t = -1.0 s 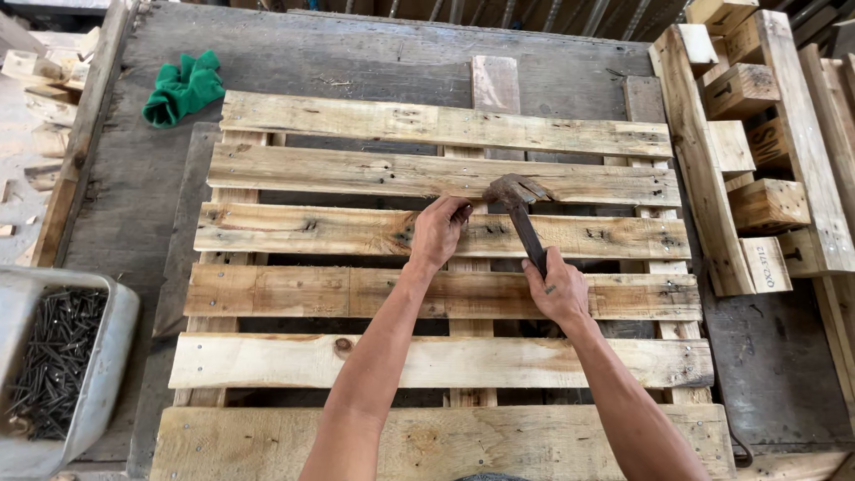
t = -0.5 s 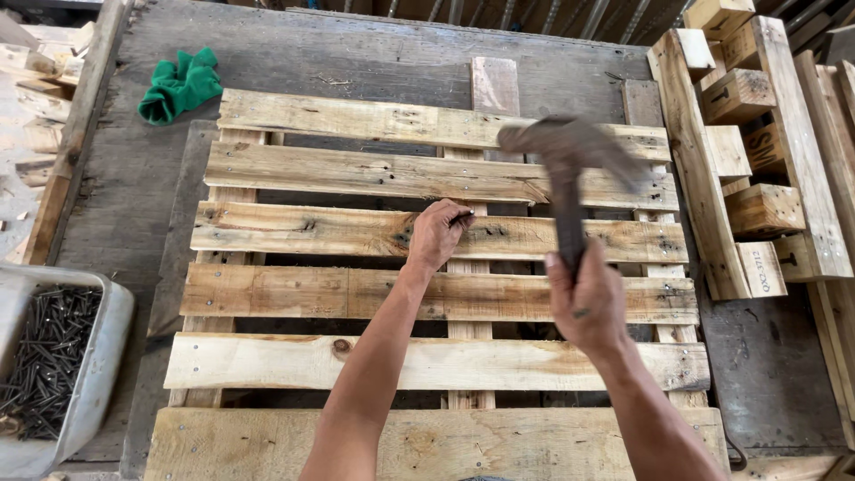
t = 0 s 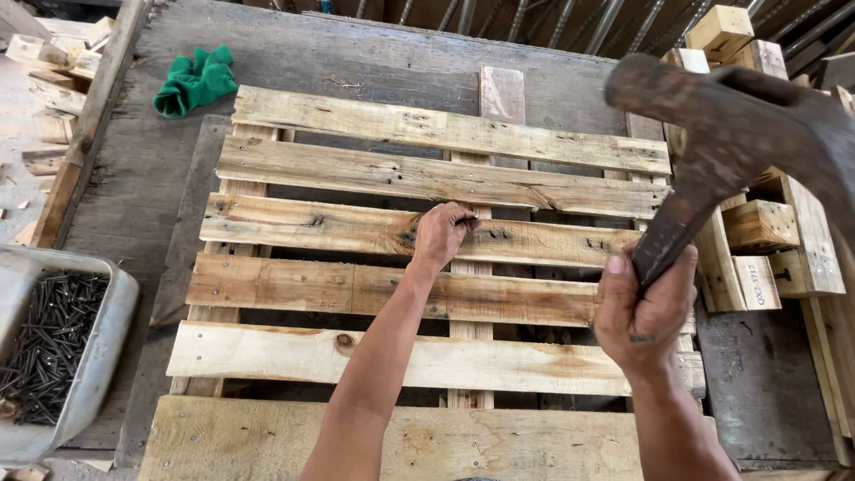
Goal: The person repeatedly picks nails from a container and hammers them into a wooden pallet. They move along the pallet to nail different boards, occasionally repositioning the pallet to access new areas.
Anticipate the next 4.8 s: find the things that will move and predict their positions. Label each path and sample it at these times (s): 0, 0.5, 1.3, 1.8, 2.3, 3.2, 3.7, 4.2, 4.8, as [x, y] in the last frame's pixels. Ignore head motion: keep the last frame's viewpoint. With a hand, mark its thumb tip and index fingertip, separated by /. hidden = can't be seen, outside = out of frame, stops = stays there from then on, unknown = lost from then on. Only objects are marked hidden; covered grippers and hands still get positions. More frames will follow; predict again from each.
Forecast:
claw hammer: [695, 194] [650, 171] [780, 288] [734, 235] [582, 174] [561, 219] [552, 228] [525, 228] [522, 298]
left hand: [472, 224]/[474, 220] [457, 214]/[453, 186] [409, 203]/[394, 171] [408, 203]/[394, 170] [405, 202]/[395, 171] [129, 334]/[116, 317] [64, 334]/[57, 334] [341, 266]/[357, 249] [472, 277]/[478, 265]
right hand: [613, 265]/[621, 262] [612, 258]/[619, 254] [591, 256]/[589, 243] [717, 225]/[711, 214] [555, 237]/[563, 236] [557, 259]/[576, 262] [547, 263]/[568, 268] [520, 264]/[532, 276] [508, 339]/[508, 348]

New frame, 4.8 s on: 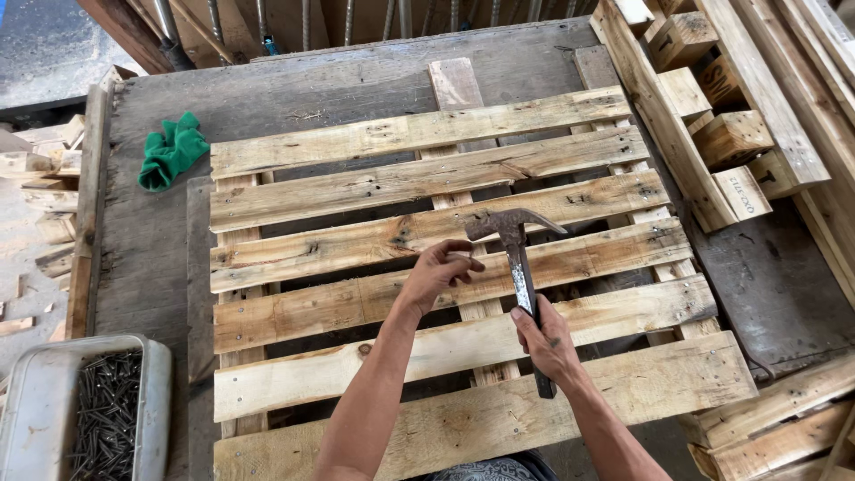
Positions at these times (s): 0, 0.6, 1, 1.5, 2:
claw hammer: [520, 267] [559, 236] [510, 242] [743, 266] [784, 292]
left hand: [468, 260]/[472, 248] [466, 231]/[463, 226] [467, 234]/[464, 227] [228, 290]/[217, 279] [153, 428]/[118, 427]
right hand: [516, 309]/[519, 317] [544, 290]/[547, 296] [525, 286]/[537, 285] [654, 257]/[654, 246] [702, 272]/[711, 264]

